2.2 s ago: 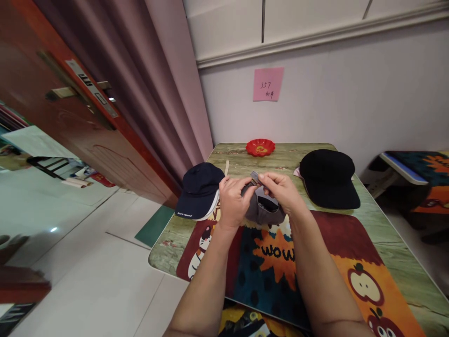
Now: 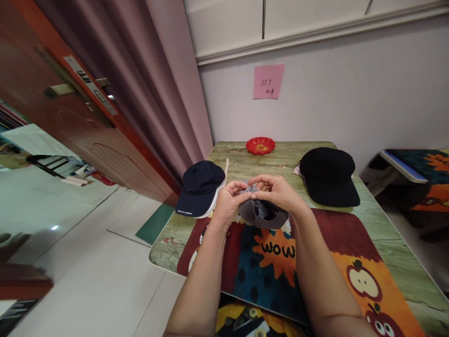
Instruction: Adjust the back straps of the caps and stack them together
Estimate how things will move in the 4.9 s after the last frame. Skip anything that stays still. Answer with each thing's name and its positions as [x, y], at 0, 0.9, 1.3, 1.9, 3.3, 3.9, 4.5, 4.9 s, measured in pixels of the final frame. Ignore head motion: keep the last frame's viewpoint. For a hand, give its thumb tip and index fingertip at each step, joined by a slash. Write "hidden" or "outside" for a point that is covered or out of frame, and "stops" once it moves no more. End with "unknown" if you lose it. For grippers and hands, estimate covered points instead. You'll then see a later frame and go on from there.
left hand: [254, 194]/[247, 188] [249, 186]/[247, 191] [244, 184]/[244, 188] [258, 194]/[251, 192] [260, 194]/[257, 189] [259, 196]/[259, 191] [257, 197]/[259, 192] [258, 202]/[261, 196]
right hand: [250, 197]/[248, 186] [246, 194]/[247, 192] [248, 196]/[248, 192] [255, 181]/[258, 185] [260, 187]/[264, 193] [262, 191]/[266, 194] [260, 193]/[263, 195] [261, 199]/[264, 199]

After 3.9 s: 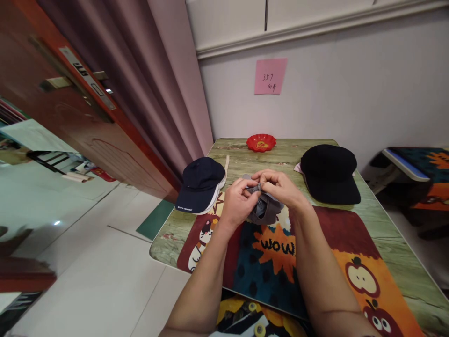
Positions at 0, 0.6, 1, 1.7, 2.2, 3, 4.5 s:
left hand: [259, 193]/[259, 188] [257, 194]/[259, 189] [257, 199]/[261, 192] [251, 187]/[245, 183] [249, 184]/[246, 186] [248, 183]/[245, 189] [256, 189]/[253, 183]
right hand: [262, 187]/[266, 191] [260, 190]/[263, 192] [260, 196]/[264, 196] [249, 191]/[244, 182] [248, 191]/[245, 185] [251, 193]/[250, 190] [255, 183]/[257, 188]

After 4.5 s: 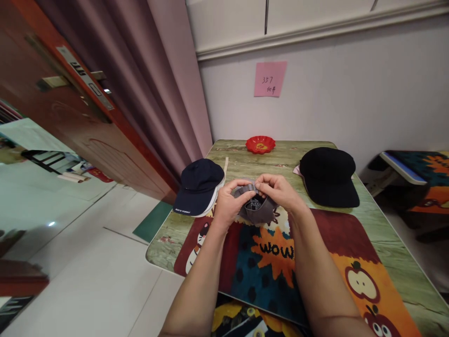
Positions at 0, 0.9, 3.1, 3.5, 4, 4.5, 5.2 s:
gray cap with Always lettering: [256, 204] [257, 206] [247, 212] [253, 213] [263, 220] [254, 208] [327, 173]
left hand: [256, 192]/[252, 186] [248, 188]/[246, 193] unknown
right hand: [254, 185]/[257, 191] [249, 197]/[248, 188] [285, 182]/[259, 178] [300, 189]/[279, 182] [306, 194]/[283, 186] unknown

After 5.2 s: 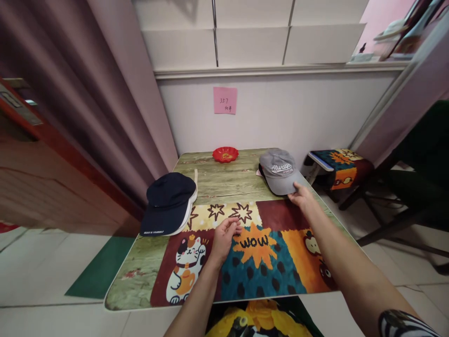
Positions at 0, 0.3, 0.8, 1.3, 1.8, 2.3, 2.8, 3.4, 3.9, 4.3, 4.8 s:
navy blue cap: [168, 201] [168, 201] [168, 201] [168, 201] [168, 201] [168, 201] [177, 200] [206, 183] [231, 197] [229, 184] [233, 203]
left hand: [237, 222]/[239, 220] [238, 223]/[239, 222] [238, 224]/[240, 223] [239, 226]/[241, 225] [242, 227]/[241, 226] [179, 196]/[177, 194] [171, 185]/[168, 184] [197, 162]/[191, 163] [202, 178]/[211, 189] [204, 173]/[205, 175] [224, 195]/[221, 196]
right hand: [293, 180]/[293, 176] [294, 179]/[295, 177] [286, 178]/[305, 173] [276, 183]/[299, 172] [243, 189]/[250, 179] [227, 196]/[227, 197] [225, 196]/[225, 198] [231, 177]/[223, 177] [245, 172]/[235, 174] [247, 180]/[245, 171] [240, 198]/[238, 198]

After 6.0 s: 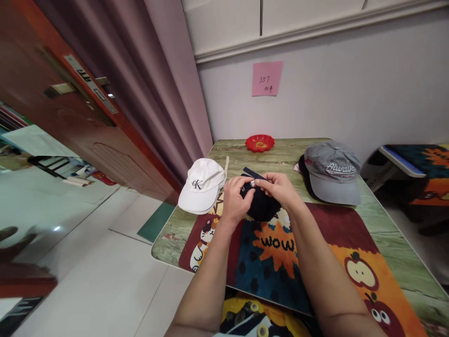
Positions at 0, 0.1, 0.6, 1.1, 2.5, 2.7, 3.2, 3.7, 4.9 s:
right hand: [255, 182]/[260, 187] [255, 181]/[260, 187] [258, 175]/[262, 186] [270, 176]/[267, 180] [258, 185]/[258, 189] [258, 186]/[258, 191] [261, 190]/[259, 192] [263, 191]/[259, 193] [258, 191]/[259, 194]

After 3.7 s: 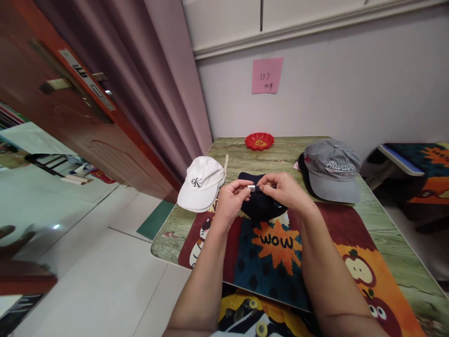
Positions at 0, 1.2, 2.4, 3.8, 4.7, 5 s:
left hand: [253, 188]/[253, 184] [251, 188]/[249, 186] [251, 183]/[248, 189] [237, 179]/[234, 184] [251, 186]/[252, 188] [251, 188]/[251, 191]

